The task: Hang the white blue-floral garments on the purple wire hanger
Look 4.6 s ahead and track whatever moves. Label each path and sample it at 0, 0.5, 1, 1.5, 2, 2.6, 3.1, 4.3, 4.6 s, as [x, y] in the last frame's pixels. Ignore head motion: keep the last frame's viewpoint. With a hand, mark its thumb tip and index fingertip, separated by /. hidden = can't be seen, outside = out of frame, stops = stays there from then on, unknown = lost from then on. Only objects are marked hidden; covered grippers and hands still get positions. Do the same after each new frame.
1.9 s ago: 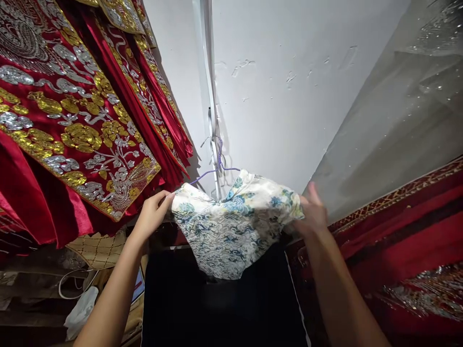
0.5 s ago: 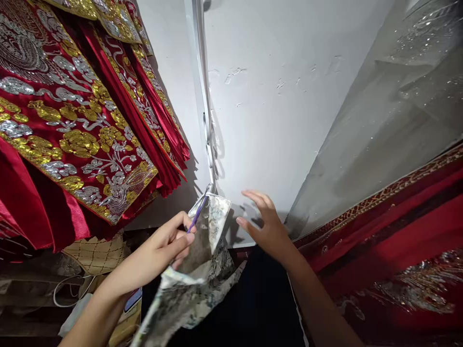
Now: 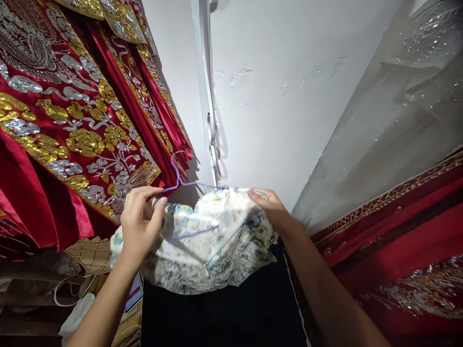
white blue-floral blouse: [206, 241] [220, 219] [228, 223] [217, 217] [219, 218] [222, 224] [222, 225] [234, 224] [241, 230]
purple wire hanger: [181, 190] [215, 174] stops
left hand: [167, 204]/[167, 196] [215, 232]/[217, 227] [225, 249]/[223, 262] [227, 249]/[229, 255] [226, 246]/[220, 238] [214, 196]/[198, 195] [221, 203]/[209, 205] [216, 244]/[217, 244] [208, 233]/[210, 234]
right hand: [248, 192]/[244, 199] [278, 185]/[271, 189] [288, 225]/[291, 220] [225, 254]/[223, 258] [226, 251]/[229, 261] [224, 246]/[229, 256] [226, 202]/[223, 204] [310, 196]/[306, 206] [310, 230]/[307, 233]

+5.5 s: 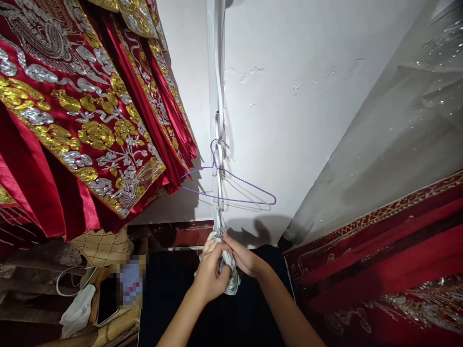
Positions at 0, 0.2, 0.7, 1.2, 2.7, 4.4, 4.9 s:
white blue-floral blouse: [224, 260] [226, 260] [236, 238] [221, 253] [220, 235] [238, 227] [239, 233]
left hand: [225, 265]/[232, 254] [226, 245]/[224, 227] [210, 243]/[209, 246] [192, 261]/[186, 263] [177, 204]/[174, 210] [178, 192]/[180, 189] [193, 184]/[198, 181]
right hand: [225, 232]/[216, 252] [221, 253]/[221, 248] [262, 193]/[260, 190] [247, 206]/[258, 214] [252, 215]/[267, 222] [284, 203]/[287, 213] unknown

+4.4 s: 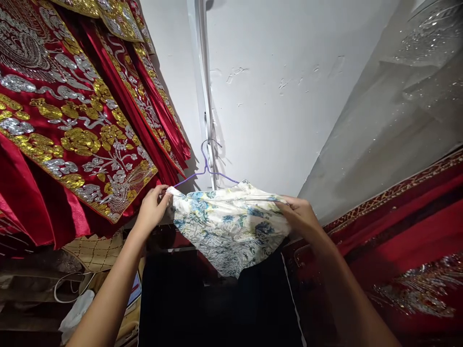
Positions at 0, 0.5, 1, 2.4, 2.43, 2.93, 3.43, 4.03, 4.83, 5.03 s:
white blue-floral blouse: [230, 227] [231, 233] [224, 224] [220, 218] [220, 218] [214, 226] [205, 227] [209, 219] [210, 221] [211, 223]
purple wire hanger: [210, 176] [207, 178] [207, 175] [236, 170] [234, 169] [206, 180] stops
left hand: [170, 195]/[172, 191] [184, 186]/[189, 182] [180, 190]/[181, 190] unknown

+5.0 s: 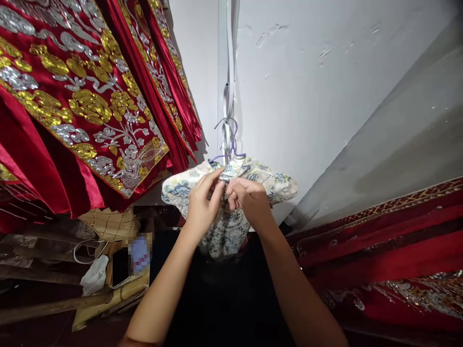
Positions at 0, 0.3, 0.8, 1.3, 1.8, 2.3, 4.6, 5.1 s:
white blue-floral blouse: [226, 207] [225, 205] [232, 201] [244, 207] [233, 236] [236, 229] [236, 219] [243, 218]
purple wire hanger: [229, 158] [229, 158] [229, 158] [229, 158] [229, 158] [229, 158] [239, 162] [234, 157]
left hand: [224, 188]/[225, 172] [222, 182]/[223, 181] [172, 195]/[173, 201] [218, 215]/[222, 217] [239, 213]/[249, 222] [218, 233]/[212, 243] [184, 170]/[182, 163] [193, 171]/[197, 168]
right hand: [233, 182]/[230, 194] [227, 186]/[226, 198] [217, 217]/[219, 231] [236, 213]/[235, 222] [232, 245]/[241, 243] [256, 193]/[251, 186] unknown

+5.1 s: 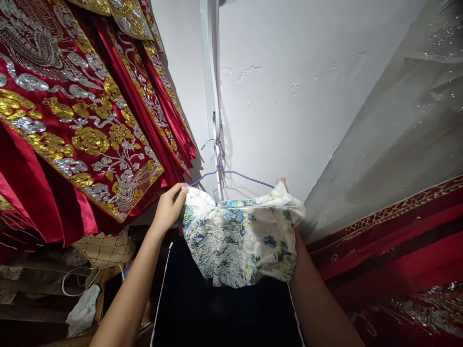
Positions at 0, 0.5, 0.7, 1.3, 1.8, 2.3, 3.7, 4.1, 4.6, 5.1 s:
white blue-floral blouse: [237, 236] [237, 231] [230, 236] [239, 230] [253, 279] [172, 326] [224, 226] [221, 232] [206, 229] [221, 224]
purple wire hanger: [220, 180] [224, 191] [224, 205] [233, 187] hidden [161, 335] [212, 204] [208, 218] stops
left hand: [187, 190]/[191, 187] [187, 192]/[188, 190] [173, 197]/[174, 198] [191, 195]/[190, 193] [224, 206]/[234, 195] [159, 314]/[167, 326] [197, 205]/[195, 196] [189, 227]/[189, 218] [196, 234]/[193, 229] [220, 243]/[217, 238]

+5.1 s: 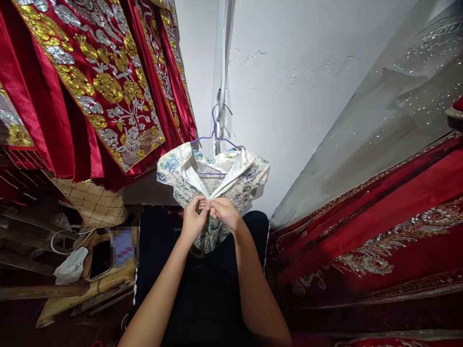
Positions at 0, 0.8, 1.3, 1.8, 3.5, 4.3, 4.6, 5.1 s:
white blue-floral blouse: [213, 191] [209, 194] [207, 195] [219, 190] [231, 221] [202, 211] [207, 214] [207, 208]
purple wire hanger: [214, 147] [214, 147] [214, 147] [214, 147] [214, 147] [214, 147] [214, 147] [223, 152]
left hand: [210, 207]/[209, 203] [212, 164]/[216, 156] [193, 152]/[194, 152] [183, 192]/[181, 195] [211, 230]/[209, 233] [168, 189]/[167, 196] [177, 188]/[167, 195] [176, 161]/[184, 153]
right hand: [208, 203]/[208, 210] [219, 159]/[215, 165] [212, 180]/[211, 186] [216, 192]/[214, 200] [244, 190]/[240, 189] [235, 179]/[237, 184] [237, 181]/[242, 187] [241, 181]/[239, 169]

